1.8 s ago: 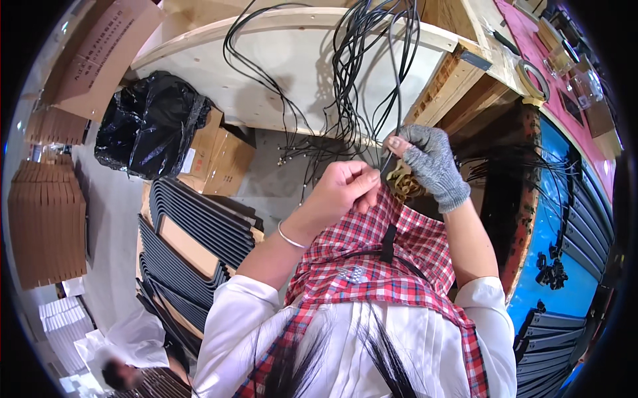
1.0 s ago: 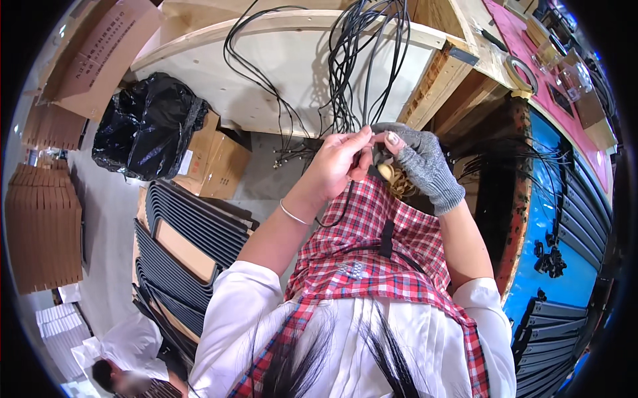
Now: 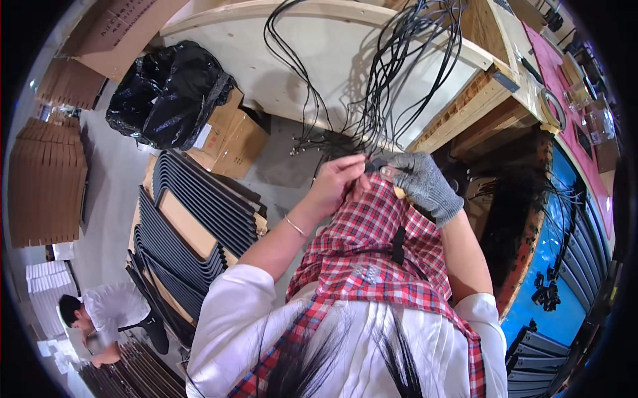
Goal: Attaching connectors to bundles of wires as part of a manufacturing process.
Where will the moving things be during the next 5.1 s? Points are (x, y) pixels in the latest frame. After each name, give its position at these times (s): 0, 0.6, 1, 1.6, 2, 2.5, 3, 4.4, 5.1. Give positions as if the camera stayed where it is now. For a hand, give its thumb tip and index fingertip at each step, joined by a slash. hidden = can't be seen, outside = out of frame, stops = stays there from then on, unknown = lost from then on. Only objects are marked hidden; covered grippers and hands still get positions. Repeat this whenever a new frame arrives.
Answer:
black cable with metal end: (369, 158) (383, 155) (377, 155) (379, 150) (391, 148) (393, 149) (397, 141) (380, 169) (354, 144)
black foam tape strip with tan backing: (387, 173) (399, 170) (387, 173) hidden hidden hidden hidden (417, 180) (448, 187)
left hand: (360, 164)/(371, 159) (372, 159)/(381, 159) (369, 163)/(375, 167) (364, 165)/(368, 172) (373, 177)/(372, 182) (364, 181)/(365, 192) (370, 177)/(374, 184) (367, 185)/(366, 195) (349, 151)/(351, 166)
right hand: (385, 172)/(389, 172) (391, 170)/(391, 168) (383, 159)/(397, 156) (372, 166)/(364, 157) (382, 154)/(398, 162) (382, 163)/(383, 164) (390, 152)/(398, 156) (414, 213)/(416, 213) (453, 173)/(452, 170)

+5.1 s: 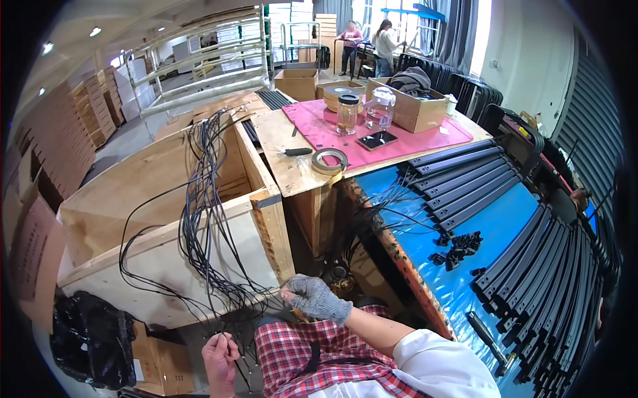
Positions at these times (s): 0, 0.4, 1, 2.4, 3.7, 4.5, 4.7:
black cable with metal end: (219, 328) (195, 329) (209, 328) (179, 286) (215, 283) (196, 269) (199, 251)
black foam tape strip with tan backing: (291, 306) (311, 301) (373, 318) (323, 329) (250, 307) (262, 277) (237, 271)
left hand: (220, 335)/(229, 342) (190, 333)/(205, 343) (210, 331)/(219, 337) (172, 292)/(180, 290) (210, 282)/(220, 300) (186, 251)/(206, 262) (192, 245)/(205, 247)
right hand: (285, 297)/(285, 294) (303, 285)/(306, 278) (379, 288)/(366, 294) (323, 304)/(318, 308) (232, 283)/(230, 285) (248, 257)/(251, 264) (229, 256)/(230, 258)

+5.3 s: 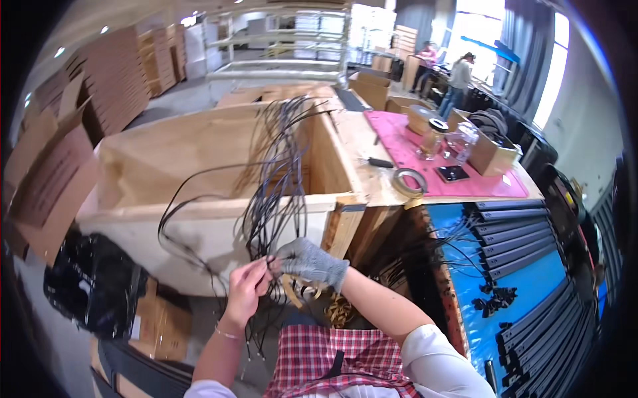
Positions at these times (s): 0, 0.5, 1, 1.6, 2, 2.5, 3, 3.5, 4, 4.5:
black cable with metal end: (270, 255) (270, 263) (276, 249) (269, 254) (267, 260) (260, 252) (272, 261) (275, 257) (279, 275) (250, 266)
black foam tape strip with tan backing: (287, 283) (293, 283) (287, 268) (310, 295) (300, 282) (301, 289) (285, 285) (281, 278) (285, 288) (303, 294)
left hand: (265, 266)/(275, 258) (265, 264)/(271, 265) (268, 257)/(271, 254) (269, 269)/(270, 266) (261, 272)/(271, 277) (260, 269)/(266, 273) (262, 273)/(275, 281) (271, 269)/(275, 273) (272, 283)/(278, 291) (241, 278)/(250, 276)
right hand: (276, 267)/(278, 264) (279, 271)/(285, 269) (280, 234)/(268, 231) (266, 253)/(263, 253) (263, 260)/(275, 258) (258, 245)/(270, 242) (270, 249)/(269, 256) (273, 257)/(279, 260) (279, 281)/(287, 275) (309, 287)/(311, 290)

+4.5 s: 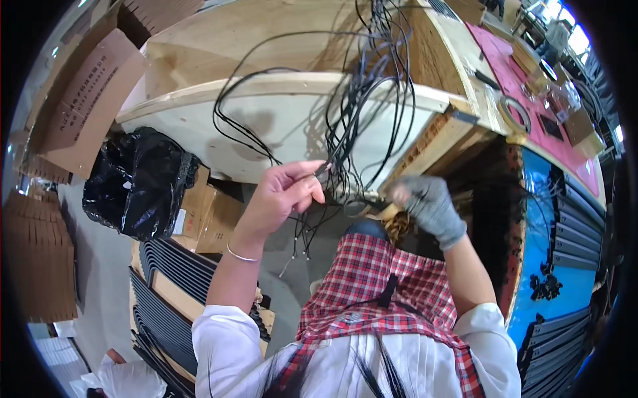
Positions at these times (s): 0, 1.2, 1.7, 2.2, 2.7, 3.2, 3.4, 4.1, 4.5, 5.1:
black cable with metal end: hidden (363, 142) (321, 184) (397, 190) (456, 208) (452, 193) (454, 186) (450, 192) (453, 200) (444, 202)
black foam tape strip with tan backing: (384, 210) (495, 299) (490, 286) (459, 262) (447, 230) (436, 234) (437, 222) (454, 229) (449, 228) (440, 242)
left hand: (316, 178)/(326, 177) (368, 160)/(363, 156) (324, 196)/(319, 197) (378, 206)/(391, 210) (451, 212)/(456, 233) (435, 199)/(431, 223) (437, 189)/(442, 212) (441, 189)/(438, 203) (429, 205)/(430, 209) (427, 208)/(434, 209)
right hand: (395, 204)/(394, 206) (512, 288)/(509, 283) (509, 275)/(502, 272) (475, 260)/(459, 244) (490, 197)/(466, 178) (425, 234)/(421, 214) (420, 221)/(419, 218) (458, 233)/(445, 215) (455, 220)/(446, 217) (450, 230)/(441, 226)

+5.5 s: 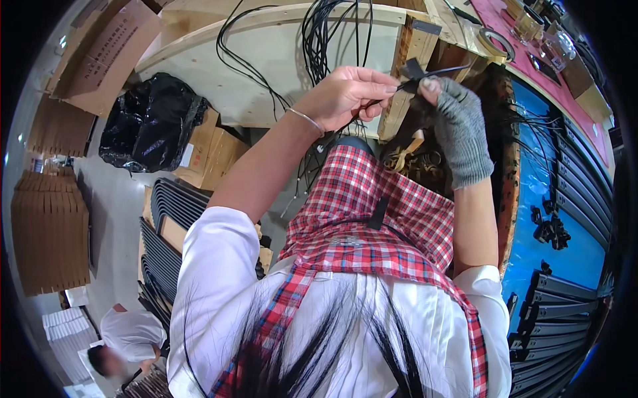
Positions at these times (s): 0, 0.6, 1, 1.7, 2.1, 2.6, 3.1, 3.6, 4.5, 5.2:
black cable with metal end: (415, 80) (406, 92) (412, 87) (415, 80) (415, 96) (414, 108) (391, 127) (385, 121) (397, 111) (380, 109)
black foam tape strip with tan backing: (419, 104) (404, 112) (413, 116) (390, 111) (401, 128) (404, 141) hidden hidden (388, 132) (366, 160)
left hand: (389, 85)/(398, 88) (389, 108)/(406, 95) (396, 95)/(408, 95) (381, 89)/(386, 98) (389, 102)/(394, 111) (391, 115)/(393, 124) (377, 152)/(374, 159) (370, 138)/(364, 144) (373, 137)/(379, 148) (387, 119)/(392, 124)
right hand: (421, 88)/(411, 90) (413, 113)/(409, 118) (412, 110)/(409, 113) (402, 85)/(395, 69) (406, 99)/(406, 97) (405, 110)/(402, 108) (382, 134)/(391, 139) (373, 128)/(380, 133) (400, 127)/(392, 131) (352, 154)/(363, 153)

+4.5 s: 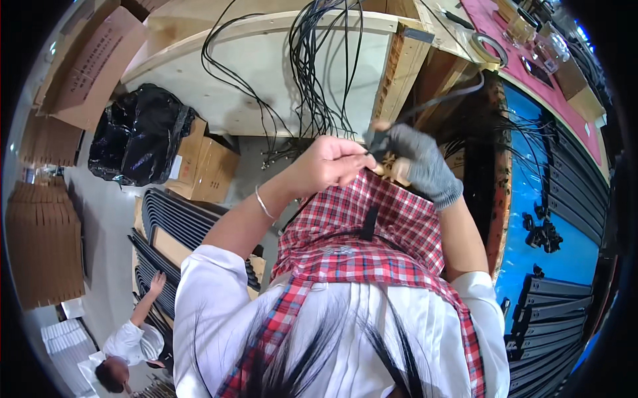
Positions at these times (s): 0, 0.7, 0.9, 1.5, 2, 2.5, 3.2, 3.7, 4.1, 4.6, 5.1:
black cable with metal end: (389, 129) (371, 126) (350, 103) (355, 118) (371, 105) (376, 115) (376, 120) (372, 132) (366, 127) (379, 128) (373, 127)
black foam tape strip with tan backing: (379, 151) (357, 177) (356, 157) (378, 137) (375, 131) (375, 150) (375, 156) (369, 159) (362, 158) (379, 160) (375, 161)
left hand: (364, 157)/(369, 168) (378, 137)/(383, 140) (361, 113)/(370, 120) (349, 108)/(370, 130) (357, 113)/(369, 113) (368, 120)/(378, 125) (353, 130)/(359, 134) (353, 144)/(356, 137) (356, 144)/(356, 142) (366, 151)/(365, 158) (362, 162)/(359, 179)
right hand: (391, 146)/(383, 149) (342, 173)/(354, 170) (354, 158)/(359, 161) (387, 121)/(374, 124) (381, 125)/(376, 129) (381, 131)/(380, 138) (373, 137)/(361, 122) (361, 148)/(349, 136) (357, 132)/(364, 133) (375, 139)/(376, 140) (369, 142)/(368, 150)

